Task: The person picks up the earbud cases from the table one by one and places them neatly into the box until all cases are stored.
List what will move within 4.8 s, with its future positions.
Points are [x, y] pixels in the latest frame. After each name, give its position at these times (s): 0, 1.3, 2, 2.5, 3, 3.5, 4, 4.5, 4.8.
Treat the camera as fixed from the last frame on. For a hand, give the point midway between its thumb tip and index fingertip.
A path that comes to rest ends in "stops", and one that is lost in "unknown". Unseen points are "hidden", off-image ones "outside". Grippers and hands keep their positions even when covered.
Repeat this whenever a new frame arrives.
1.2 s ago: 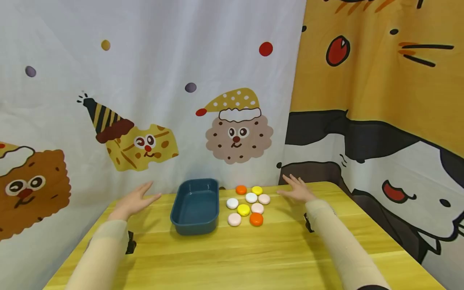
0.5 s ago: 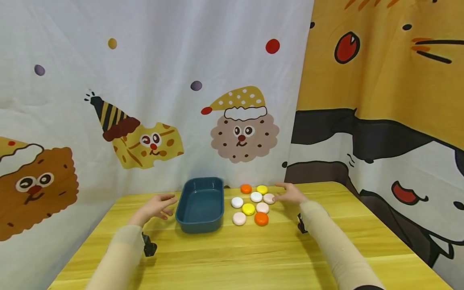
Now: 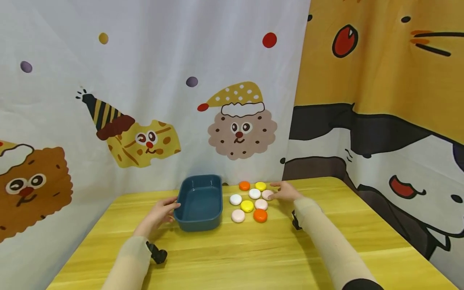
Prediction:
pink round earbud case: [268, 195] [267, 194] [266, 192] [265, 187] [265, 183] [264, 181] [259, 179] [255, 178] [252, 177]
right hand: [271, 192] [269, 196] [267, 194] [266, 190] [267, 185] [265, 183] [260, 181] [256, 180] [252, 179]

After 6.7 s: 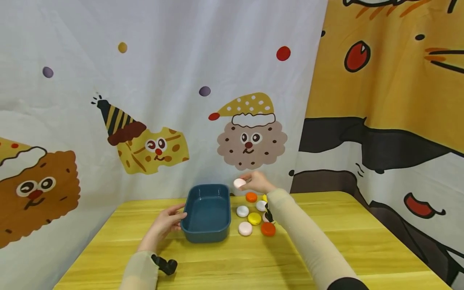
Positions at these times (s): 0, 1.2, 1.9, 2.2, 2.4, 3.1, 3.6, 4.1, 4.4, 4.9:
pink round earbud case: [239, 183] [222, 181] [214, 183] [212, 183] [211, 184] [206, 186] [204, 190] [205, 193] [205, 195] [203, 201]
right hand: [239, 185] [222, 183] [214, 185] [213, 185] [212, 186] [207, 188] [205, 193] [206, 195] stops

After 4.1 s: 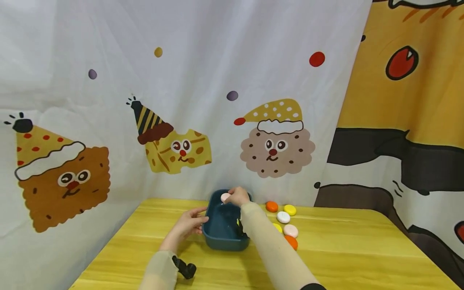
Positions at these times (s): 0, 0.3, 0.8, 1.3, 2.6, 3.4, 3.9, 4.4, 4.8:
right hand: [226, 199] [226, 201] [224, 201] [231, 193] [285, 202] [290, 228] [292, 235] [289, 240] [288, 243]

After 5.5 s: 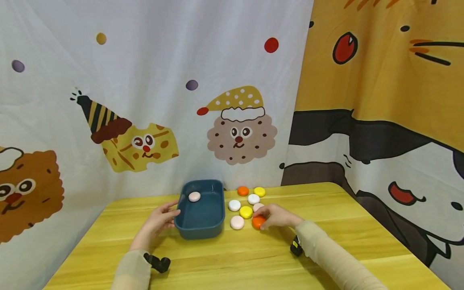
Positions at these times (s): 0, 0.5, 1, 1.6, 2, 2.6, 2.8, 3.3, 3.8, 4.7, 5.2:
orange round earbud case: [259, 222] [259, 210] [256, 198] [249, 191] [241, 190] [232, 191] [230, 192] [220, 194] [210, 193] [196, 190] [193, 190]
right hand: [258, 224] [259, 210] [255, 200] [248, 193] [240, 192] [231, 193] [228, 194] [219, 196] [209, 195] [195, 191] [192, 190]

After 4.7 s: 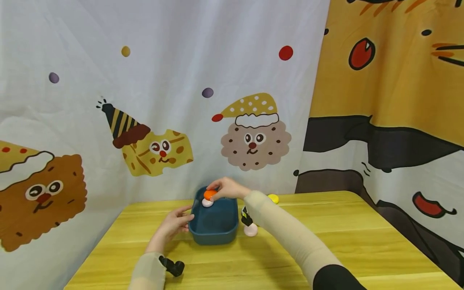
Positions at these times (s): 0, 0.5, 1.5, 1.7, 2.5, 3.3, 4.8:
orange round earbud case: [210, 194] [207, 194] [207, 194] [207, 194] [206, 214] stops
right hand: [209, 196] [206, 194] [205, 195] [206, 196] [207, 199] [216, 185] [276, 192]

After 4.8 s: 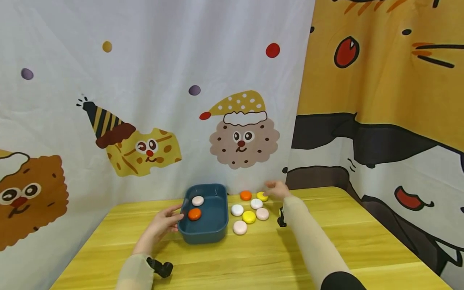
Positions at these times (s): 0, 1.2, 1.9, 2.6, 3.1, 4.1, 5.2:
yellow round earbud case: [262, 196] [261, 195] [263, 193] [264, 186] [263, 186] [249, 188] [232, 184]
right hand: [266, 189] [262, 197] [264, 195] [264, 188] [264, 189] [249, 189] [232, 186]

